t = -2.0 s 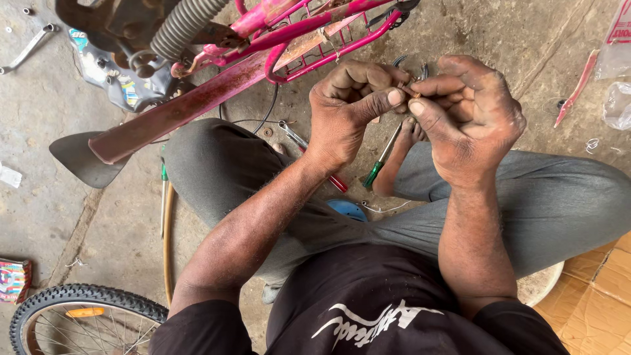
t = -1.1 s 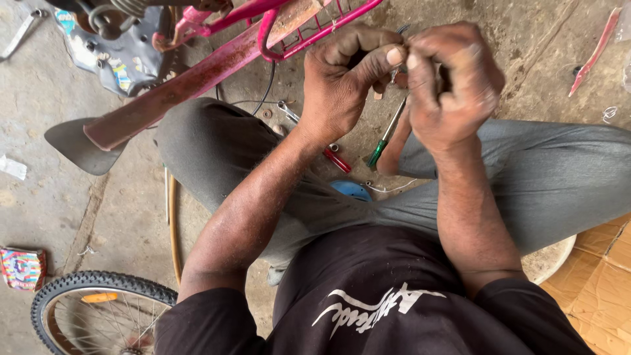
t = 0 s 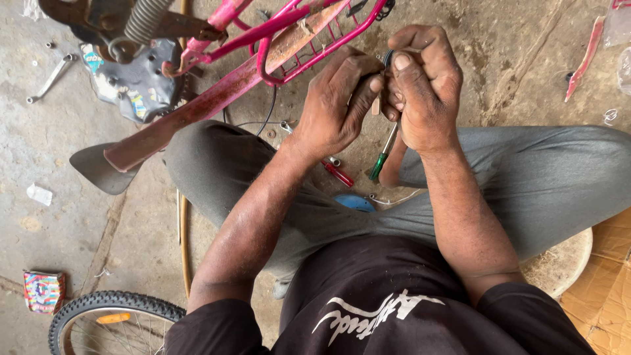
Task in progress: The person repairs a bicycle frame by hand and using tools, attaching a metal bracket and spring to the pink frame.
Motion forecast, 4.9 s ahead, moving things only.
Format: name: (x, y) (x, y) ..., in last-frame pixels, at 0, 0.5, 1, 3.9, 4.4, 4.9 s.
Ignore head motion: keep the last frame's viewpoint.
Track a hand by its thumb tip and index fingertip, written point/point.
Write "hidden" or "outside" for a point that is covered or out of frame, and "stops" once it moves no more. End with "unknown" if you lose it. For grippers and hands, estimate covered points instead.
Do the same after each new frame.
left hand: (379, 83)/(377, 71) (364, 85)/(373, 67) (351, 85)/(359, 75) (303, 92)/(301, 107) unknown
right hand: (401, 58)/(395, 49) (391, 63)/(395, 93) (375, 72)/(368, 68) unknown

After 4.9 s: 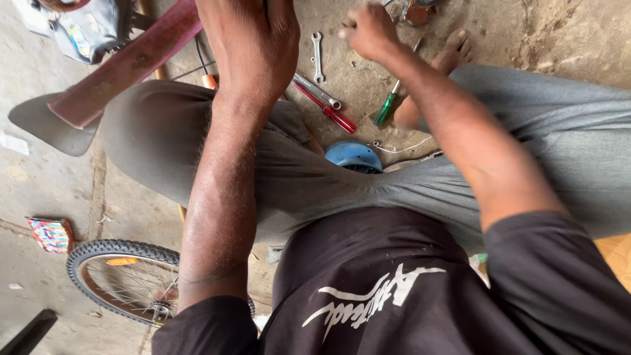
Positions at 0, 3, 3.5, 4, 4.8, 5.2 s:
left hand: outside/(272, 0) outside outside outside (410, 3)/outside (416, 10)/outside

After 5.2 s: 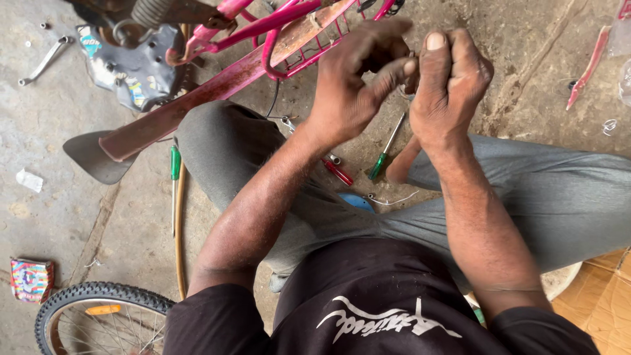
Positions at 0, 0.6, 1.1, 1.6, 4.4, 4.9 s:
pink bicycle frame: (258, 54) (258, 54) (258, 54) (258, 54) outside outside
small bolt with nut: (413, 56) (398, 57) (404, 66) (395, 58) (230, 21) hidden
left hand: (409, 71)/(404, 38) (395, 62)/(394, 46) (400, 76)/(400, 59) (390, 68)/(387, 52) (150, 9)/outside (181, 17)/(190, 11)
right hand: (436, 38)/(424, 62) (411, 51)/(422, 20) (433, 52)/(417, 47) (421, 46)/(418, 51) (232, 32)/(233, 22) (223, 24)/(227, 18)

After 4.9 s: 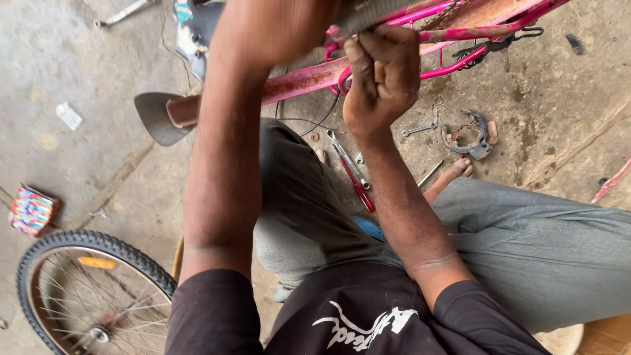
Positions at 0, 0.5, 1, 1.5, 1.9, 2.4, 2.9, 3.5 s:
pink bicycle frame: (434, 35) (435, 36) (455, 34) (444, 35) (440, 37) (440, 39) (442, 42) (449, 9)
left hand: (305, 21)/(317, 19) (281, 9)/outside (294, 1)/(315, 9) (320, 4)/(325, 7) (313, 16)/(314, 12) (313, 11)/(315, 2) (327, 13)/outside (310, 28)/outside
right hand: (352, 41)/(359, 37) (351, 42)/(364, 32) (350, 36)/(365, 33) (343, 40)/(364, 36) (346, 39)/(365, 39) (345, 39)/(366, 41) (342, 39)/(364, 39) (344, 44)/(370, 50)

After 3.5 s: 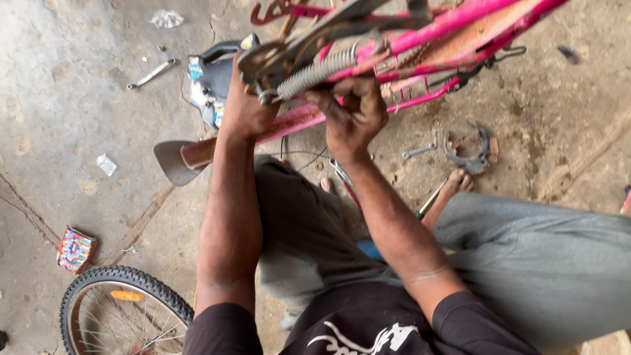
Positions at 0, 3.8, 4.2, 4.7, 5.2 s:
red-handled screwdriver: (352, 194) (338, 185) (375, 203) (381, 207) (381, 210)
pink bicycle frame: (404, 54) (348, 115) (354, 110) (353, 112) (350, 106)
left hand: (291, 79)/(296, 56) (330, 96)/(320, 86) (334, 92)/(322, 79) (332, 89)/(322, 82) (329, 91)/(324, 84)
right hand: (315, 92)/(339, 94) (334, 204)/(343, 196) (371, 226)/(372, 202) (357, 241)/(371, 224) (354, 240)/(366, 219)

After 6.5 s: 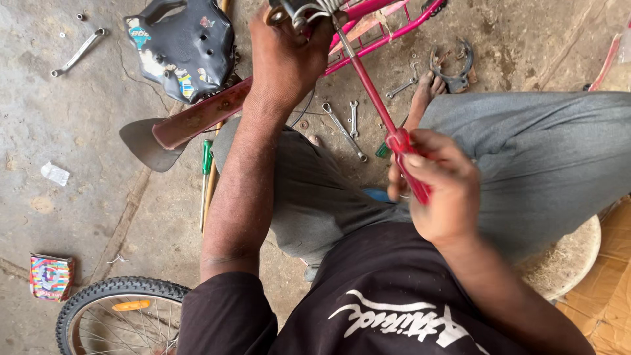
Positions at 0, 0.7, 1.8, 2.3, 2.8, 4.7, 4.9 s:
red-handled screwdriver: (398, 141) (393, 142) (395, 134) (386, 142) (383, 129) (370, 110) (370, 110)
pink bicycle frame: (360, 25) (365, 18) (384, 10) (376, 8) (353, 20) stops
black plastic seat with stickers: (182, 49) (182, 49) (182, 49) (182, 49) (182, 49) hidden (156, 95)
left hand: (330, 14)/(329, 11) (337, 12)/(329, 5) (342, 11)/(339, 14) (333, 9)/(328, 7) (220, 81)/(216, 81) unknown
right hand: (412, 160)/(410, 134) (414, 155)/(401, 134) (392, 159)/(401, 128) (380, 164)/(391, 124) (387, 149)/(380, 117) (317, 126)/(318, 118) (314, 123)/(316, 116)

